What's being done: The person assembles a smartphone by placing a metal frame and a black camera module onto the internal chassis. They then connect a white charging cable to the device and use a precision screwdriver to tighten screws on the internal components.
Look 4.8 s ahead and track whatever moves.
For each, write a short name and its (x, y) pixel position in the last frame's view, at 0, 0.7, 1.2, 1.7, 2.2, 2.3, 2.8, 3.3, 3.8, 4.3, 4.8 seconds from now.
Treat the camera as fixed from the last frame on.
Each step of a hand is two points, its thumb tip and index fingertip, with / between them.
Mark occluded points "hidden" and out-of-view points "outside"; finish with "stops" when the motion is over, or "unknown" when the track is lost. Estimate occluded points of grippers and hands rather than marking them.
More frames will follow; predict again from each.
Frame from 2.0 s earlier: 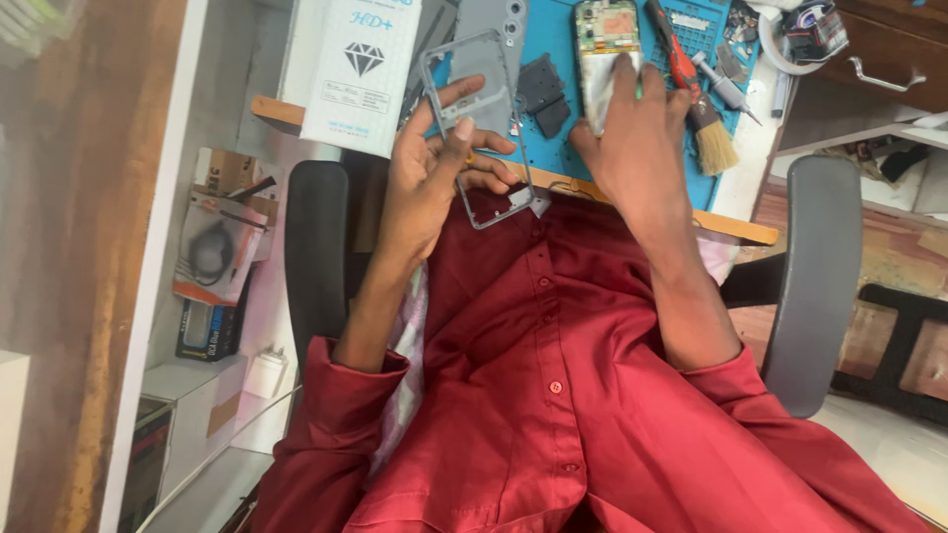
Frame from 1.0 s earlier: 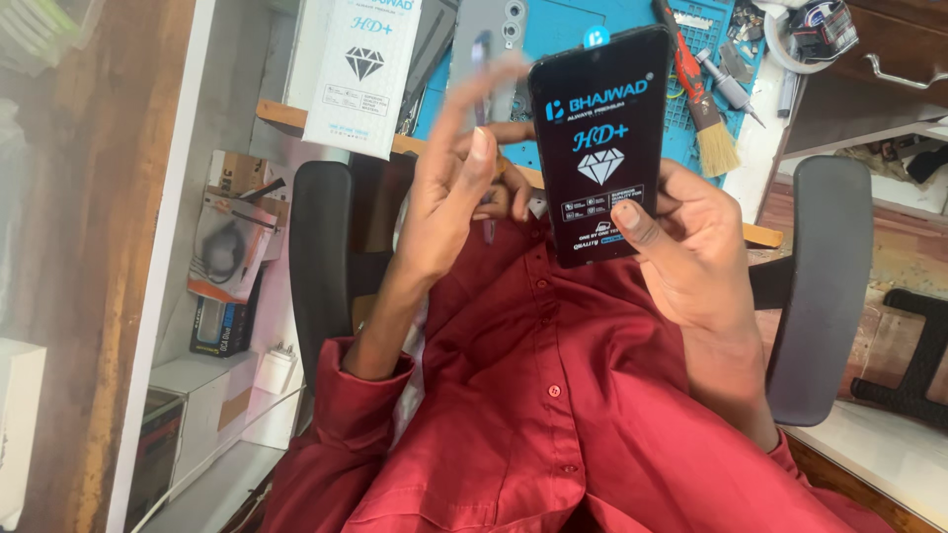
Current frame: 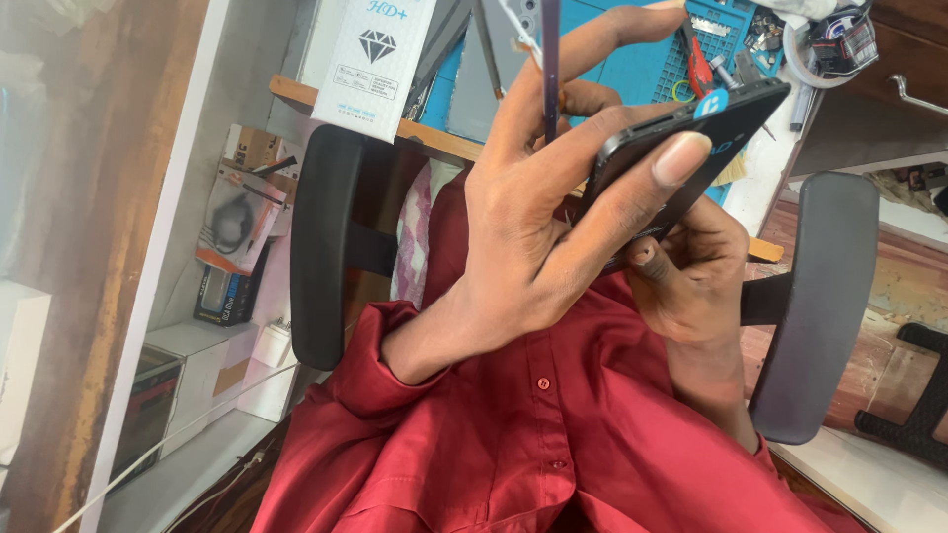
open smartphone chassis with battery: (674, 166) (573, 142) (591, 178) (598, 190) (560, 196) (529, 204) (523, 160) (532, 173) (534, 175) (538, 179) (548, 178)
lavender metal phone frame: (536, 67) (568, 56) (664, 108) (666, 154) (697, 128) (738, 117) (565, 156) (544, 159) (566, 152) (566, 156) (560, 161)
left hand: (682, 165)/(674, 121) (697, 212)/(638, 62) (566, 229)/(650, 192) (576, 234)/(635, 235) (554, 237)/(657, 132) (524, 245)/(618, 133) (472, 121)/(522, 40) (444, 124)/(540, 58) (442, 122)/(549, 85) (446, 128)/(557, 82) (459, 114)/(557, 77)
right hand: (645, 251)/(636, 196) (604, 236)/(625, 204) (733, 240)/(707, 136) (639, 281)/(685, 116) (664, 226)/(838, 106) (686, 218)/(854, 110) (555, 275)/(595, 171) (523, 275)/(564, 172) (533, 262)/(582, 163) (535, 262)/(584, 157) (535, 270)/(571, 162)

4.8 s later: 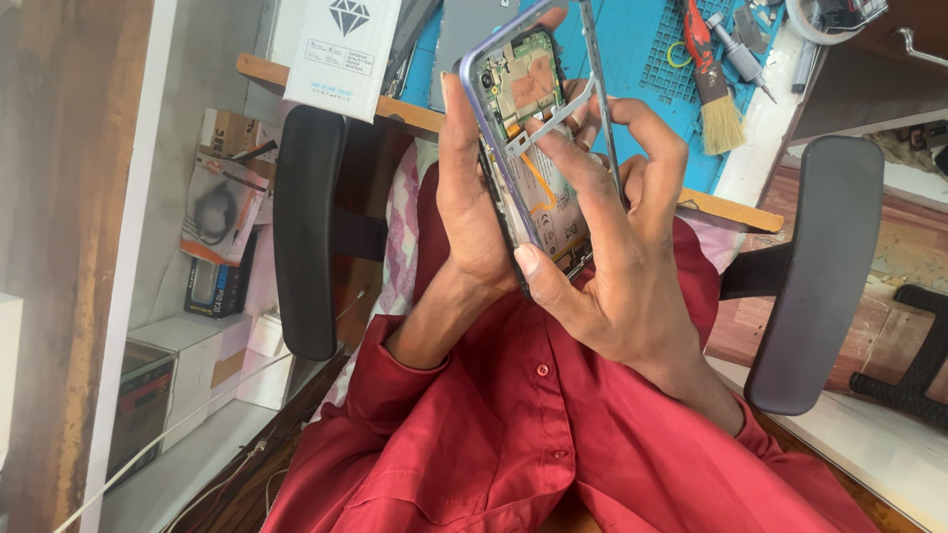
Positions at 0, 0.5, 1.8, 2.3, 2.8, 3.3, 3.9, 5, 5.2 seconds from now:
open smartphone chassis with battery: (533, 155) (532, 163) (520, 161) (527, 163) (521, 162) (523, 166) (521, 164) (504, 170) (514, 174)
lavender metal phone frame: (545, 136) (544, 139) (529, 138) (547, 134) (558, 129) (560, 130) (549, 131) (547, 118) (570, 113)
right hand: (522, 254)/(557, 138) (525, 253)/(559, 138) (519, 254)/(547, 138) (530, 245)/(548, 139) (536, 237)/(551, 138) (536, 233)/(551, 138) (533, 247)/(543, 145) (548, 237)/(529, 139) (560, 228)/(540, 130)

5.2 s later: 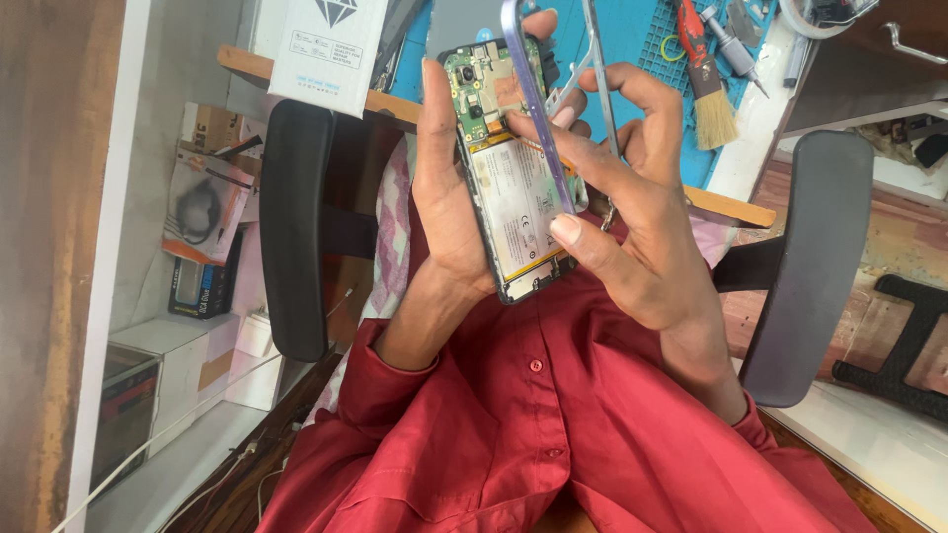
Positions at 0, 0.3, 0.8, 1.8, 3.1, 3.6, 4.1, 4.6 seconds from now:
open smartphone chassis with battery: (508, 170) (509, 165) (507, 164) (529, 157) (495, 149) (477, 165) (473, 169) (485, 164)
lavender metal phone frame: (566, 107) (547, 121) (533, 129) (530, 137) (493, 131) (474, 153) (474, 163) (415, 211)
left hand: (416, 73)/(544, 37) (435, 83)/(526, 50) (438, 96)/(518, 66) (428, 93)/(531, 47) (440, 85)/(502, 61) (434, 112)/(503, 79) (463, 159)/(519, 79) (428, 109)/(507, 71)
right hand: (556, 226)/(535, 124) (532, 239)/(535, 140) (522, 245)/(520, 149) (516, 247)/(518, 152) (480, 226)/(555, 125) (455, 259)/(499, 145) (502, 212)/(520, 138) (559, 231)/(572, 136)

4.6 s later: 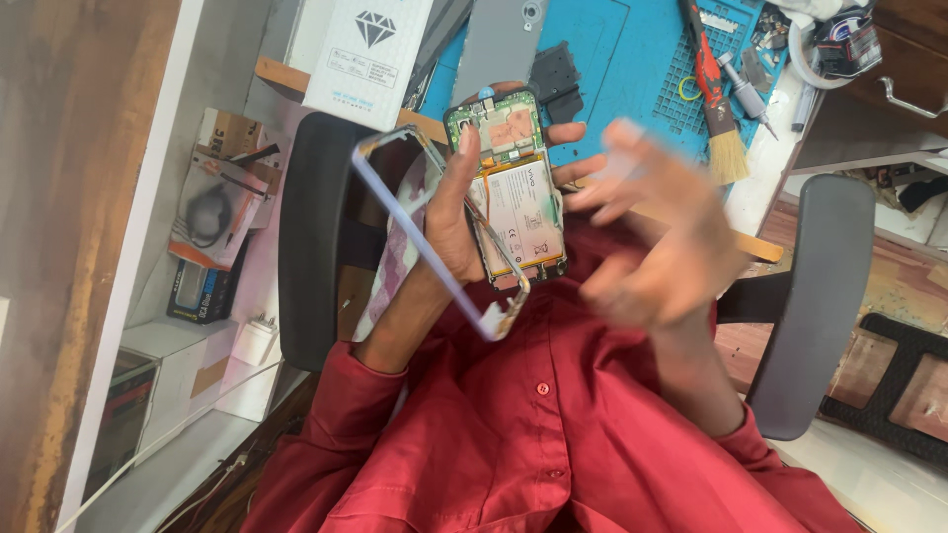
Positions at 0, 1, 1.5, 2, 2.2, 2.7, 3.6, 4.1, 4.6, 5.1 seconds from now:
open smartphone chassis with battery: (511, 188) (518, 202) (543, 220) (544, 224) (546, 224) (546, 229) (518, 186) (504, 188) (493, 179) (486, 177)
lavender metal phone frame: (441, 230) (441, 230) (459, 231) (459, 235) (462, 239) (463, 242) (454, 222) (512, 167) (493, 172) (486, 178)
black camera module cover: (557, 81) (616, 79) (596, 162) (552, 174) (553, 175) (550, 178) (505, 133) (488, 133) (473, 125) (470, 123)
left hand: (461, 134)/(536, 101) (514, 191)/(528, 89) (502, 139)/(562, 101) (540, 191)/(577, 117) (541, 203)/(579, 155) (551, 193)/(580, 123) (502, 139)/(515, 79) (488, 141)/(515, 75) (483, 125)/(503, 67) (435, 119)/(494, 63)
right hand: (589, 256)/(602, 166) (636, 73)/(643, 61) (634, 150)/(636, 115) (580, 172)/(592, 132) (577, 173)/(597, 127) (573, 178)/(587, 148) (494, 339)/(484, 287) (598, 250)/(604, 211) (579, 238)/(576, 197) (571, 248)/(564, 210)

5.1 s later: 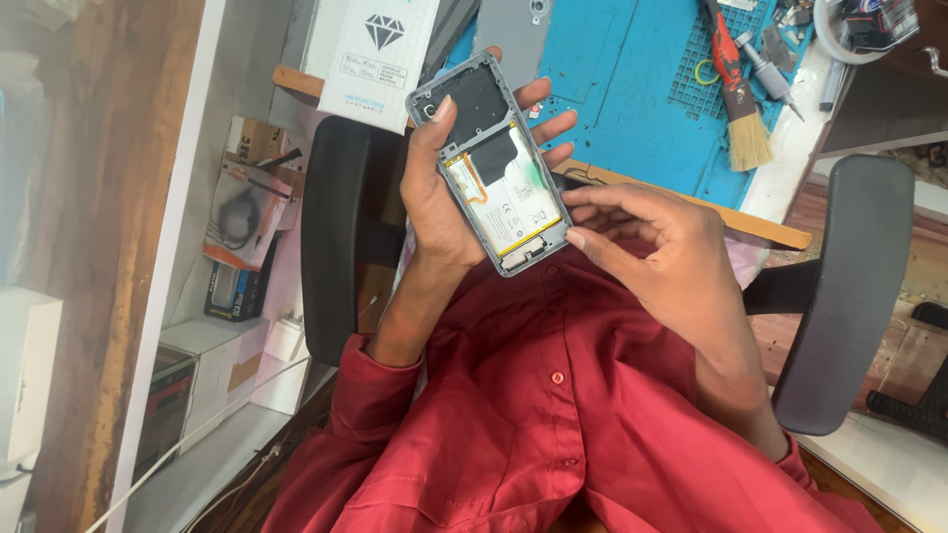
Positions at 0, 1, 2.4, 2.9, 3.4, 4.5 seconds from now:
open smartphone chassis with battery: (489, 166) (509, 175) (557, 205) (571, 210) (722, 91) (691, 56)
lavender metal phone frame: (489, 166) (509, 175) (556, 205) (571, 210) (729, 81) (691, 49)
black camera module cover: (471, 111) (493, 121) (555, 151) (572, 158) (728, 96) (715, 18)
left hand: (435, 108)/(494, 50) (476, 124)/(519, 68) (538, 155)/(582, 108) (518, 137)/(584, 123) (674, 95)/(720, 36) (658, 17)/outside
right hand: (576, 235)/(569, 197) (555, 198)/(549, 201) (618, 155)/(594, 132) (614, 163)/(598, 134) (803, 76)/(764, 73) (761, 17)/outside

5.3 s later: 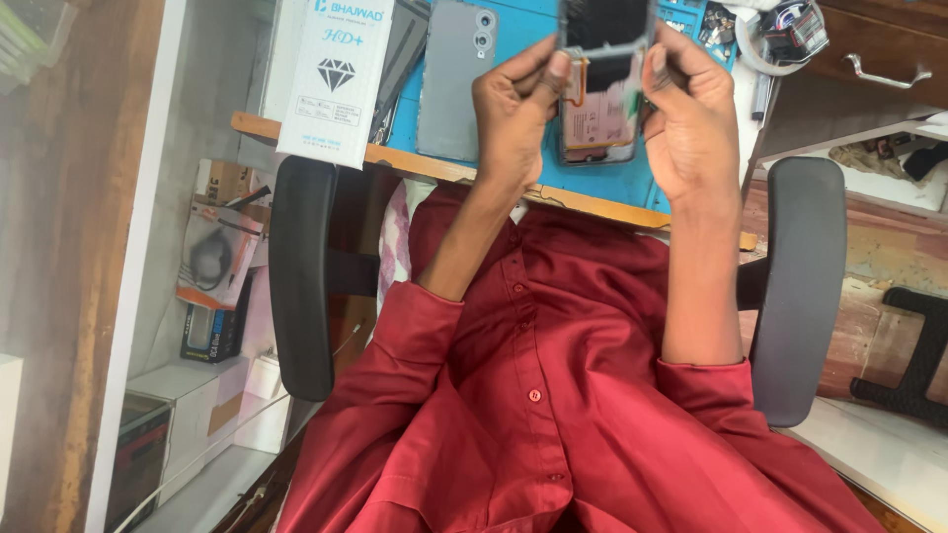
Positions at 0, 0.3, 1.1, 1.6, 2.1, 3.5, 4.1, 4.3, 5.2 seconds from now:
open smartphone chassis with battery: (601, 74) (566, 58) (567, 68) (695, 103) (654, 100) (633, 113) (645, 101) (629, 95) (588, 163)
lavender metal phone frame: (601, 68) (566, 58) (573, 63) (699, 94) (658, 91) (632, 108) (642, 97) (632, 85) (581, 172)
black camera module cover: (604, 22) (523, 16) (503, 29) hidden hidden hidden hidden hidden hidden
left hand: (563, 59)/(564, 31) (507, 57)/(509, 29) (513, 86)/(512, 73) (653, 131)/(652, 75) (594, 83)/(612, 67) (594, 113)/(612, 99) (592, 108)/(610, 90) (583, 87)/(580, 74) (574, 150)/(581, 144)
right hand: (649, 53)/(641, 16) (649, 106)/(633, 88) (636, 124)/(684, 97) (727, 88)/(735, 77) (693, 84)/(727, 73) (667, 116)/(669, 102) (625, 98)/(659, 83) (682, 96)/(705, 65) (634, 143)/(674, 147)

